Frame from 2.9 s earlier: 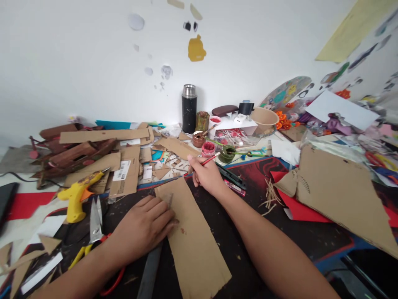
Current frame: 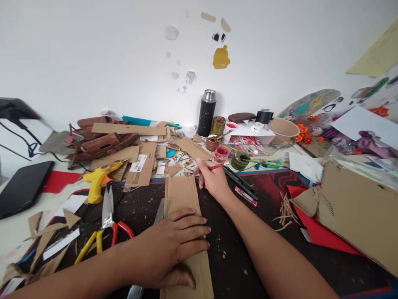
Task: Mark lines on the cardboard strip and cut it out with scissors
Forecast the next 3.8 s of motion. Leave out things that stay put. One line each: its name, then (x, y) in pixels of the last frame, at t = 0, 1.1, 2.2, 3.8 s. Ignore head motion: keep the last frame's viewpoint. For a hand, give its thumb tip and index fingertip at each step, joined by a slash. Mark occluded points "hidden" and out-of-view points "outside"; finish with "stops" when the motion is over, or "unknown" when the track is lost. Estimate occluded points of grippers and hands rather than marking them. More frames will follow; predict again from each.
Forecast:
red pencil: (213, 169) (212, 169) (212, 173) (202, 163)
left hand: (194, 287)/(216, 249) (195, 286)/(212, 248) (175, 201)/(174, 176) unknown
right hand: (195, 156)/(196, 174) (194, 158)/(194, 174) (195, 162)/(197, 175) (189, 166)/(198, 182)

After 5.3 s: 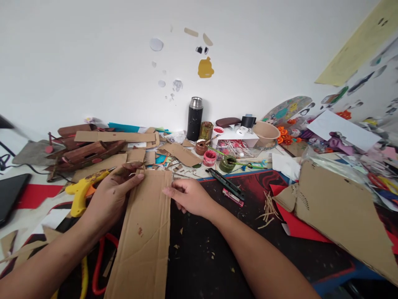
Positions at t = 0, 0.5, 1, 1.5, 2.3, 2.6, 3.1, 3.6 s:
long brown cardboard strip: (144, 233) (158, 197) (101, 149) (94, 147) (98, 150) (81, 145) (131, 179) (140, 172)
scissors with red and yellow handles: (96, 245) (96, 245) (96, 245) (96, 245) (98, 234) (113, 219) (158, 193) (166, 185)
left hand: (151, 173)/(141, 166) (167, 191)/(163, 194) (100, 143)/(98, 143) (81, 137)/(100, 142) (83, 140)/(105, 142) (65, 135)/(89, 141) (136, 160)/(131, 171) (139, 166)/(138, 168)
right hand: (158, 189)/(173, 199) (182, 163)/(189, 179) (173, 179)/(177, 192) (118, 233)/(133, 227) (115, 240)/(122, 235) (126, 221)/(135, 222) (148, 170)/(160, 174) (154, 176)/(154, 184)

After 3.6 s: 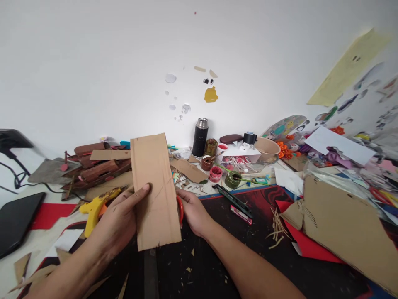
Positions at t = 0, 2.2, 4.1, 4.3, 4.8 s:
long brown cardboard strip: (155, 191) (157, 197) hidden (91, 188) (79, 189)
scissors with red and yellow handles: (179, 203) (197, 184) (188, 185) (183, 186) (174, 196)
left hand: (155, 185)/(152, 186) (152, 203)/(146, 201) unknown
right hand: (167, 194)/(165, 202) (191, 175)/(189, 179) (182, 181)/(180, 187) (184, 182)/(172, 190) (170, 197)/(160, 202)

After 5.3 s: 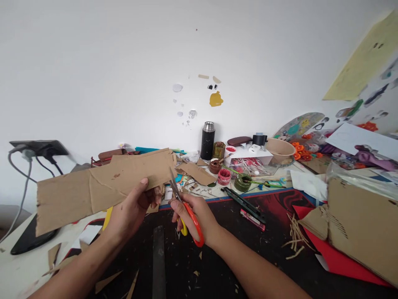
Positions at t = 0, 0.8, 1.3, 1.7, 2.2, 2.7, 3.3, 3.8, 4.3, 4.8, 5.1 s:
right hand: (168, 201)/(170, 208) (170, 198)/(173, 207) (170, 199)/(172, 208) (169, 199)/(173, 209) (169, 200)/(171, 207) (170, 199)/(176, 210) (174, 200)/(180, 211) (175, 200)/(181, 212) (176, 201)/(184, 211) (169, 202)/(176, 212) (165, 205)/(172, 209)

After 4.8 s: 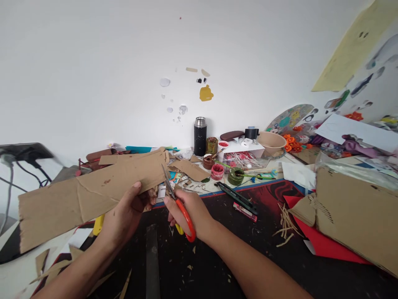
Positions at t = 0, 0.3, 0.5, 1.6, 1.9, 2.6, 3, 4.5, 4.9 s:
left hand: (146, 182)/(149, 193) (145, 182)/(148, 192) (144, 183)/(149, 194) (148, 185)/(152, 197) (148, 185)/(152, 197) (148, 184)/(152, 196) (147, 185)/(150, 195) (149, 187)/(154, 200) (150, 187)/(154, 200)

